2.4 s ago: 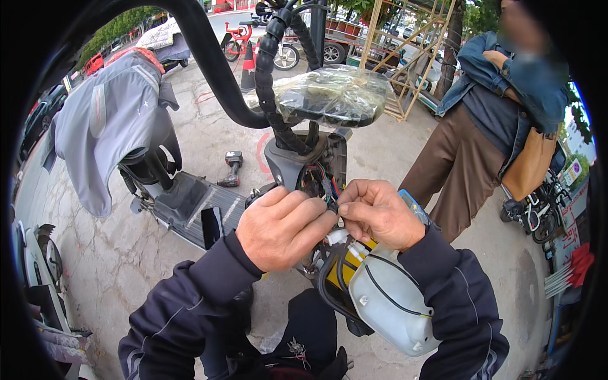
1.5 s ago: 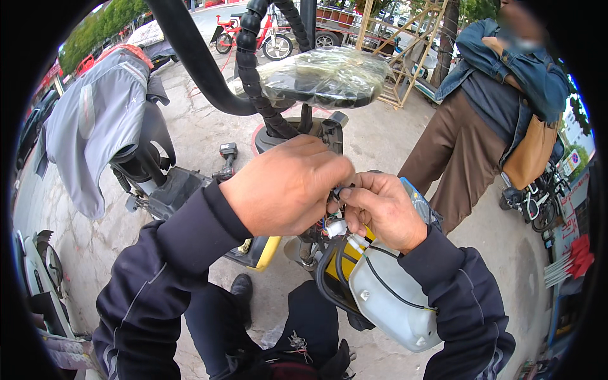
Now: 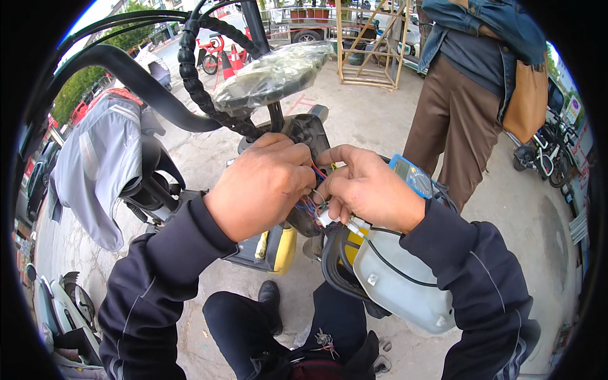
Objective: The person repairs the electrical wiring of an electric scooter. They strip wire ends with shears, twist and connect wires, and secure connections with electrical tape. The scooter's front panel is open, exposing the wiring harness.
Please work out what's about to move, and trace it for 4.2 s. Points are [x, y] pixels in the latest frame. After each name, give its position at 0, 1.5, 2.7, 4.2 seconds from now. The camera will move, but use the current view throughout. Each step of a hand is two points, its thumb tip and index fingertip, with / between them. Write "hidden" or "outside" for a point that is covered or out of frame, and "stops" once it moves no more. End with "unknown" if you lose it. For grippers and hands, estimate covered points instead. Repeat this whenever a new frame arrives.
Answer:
thin scooter harness wires: [316, 193] [317, 190] [325, 184] [314, 184]
left hand: [300, 190]/[297, 191] [292, 192]/[311, 184] [304, 191]/[310, 186] [302, 185]/[293, 177]
right hand: [329, 186]/[320, 168] [330, 199]/[328, 192] [335, 183]/[339, 184] [320, 181]/[320, 182]

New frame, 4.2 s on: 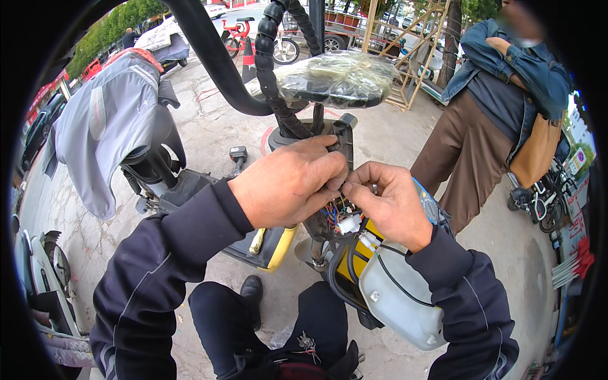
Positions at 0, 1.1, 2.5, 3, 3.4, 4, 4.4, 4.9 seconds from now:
thin scooter harness wires: [341, 192] [344, 187] [342, 195] [343, 196] [343, 191] [352, 185] [347, 185] [340, 197]
left hand: [329, 191]/[326, 181] [324, 192]/[330, 185] [322, 195]/[334, 187] [333, 196]/[336, 186] [326, 198]/[340, 186] [332, 197]/[344, 187] [323, 195]/[342, 183] [328, 195]/[334, 189]
right hand: [346, 190]/[343, 191] [348, 190]/[342, 193] [348, 204]/[359, 198] [345, 203]/[355, 196] [352, 197]/[351, 198] [356, 186]/[347, 192] [349, 183]/[343, 188] [347, 203]/[346, 200]

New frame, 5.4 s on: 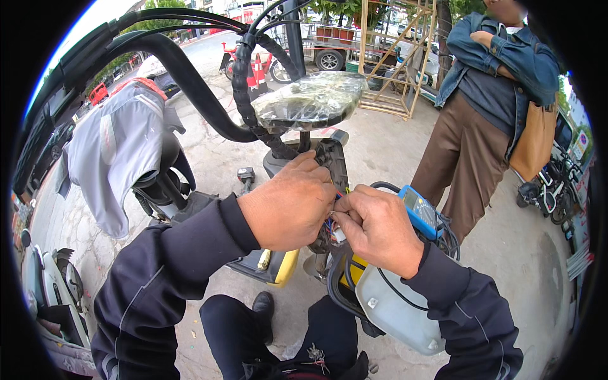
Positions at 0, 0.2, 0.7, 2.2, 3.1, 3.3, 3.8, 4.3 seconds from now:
thin scooter harness wires: [333, 211] [329, 211] [332, 212] [333, 211] [337, 213] [335, 212] [334, 205] [333, 197]
left hand: [320, 209]/[323, 206] [315, 214]/[321, 206] [321, 213]/[325, 207] [321, 211]/[326, 202] [322, 220]/[316, 204] [317, 219]/[316, 205] [323, 200]/[322, 189] [323, 198]/[322, 187]
right hand: [340, 217]/[342, 214] [338, 217]/[341, 214] [338, 218]/[341, 217] [343, 214]/[341, 213] [349, 219]/[350, 218] [348, 217]/[349, 217] [345, 217]/[345, 218] [338, 202]/[342, 196]

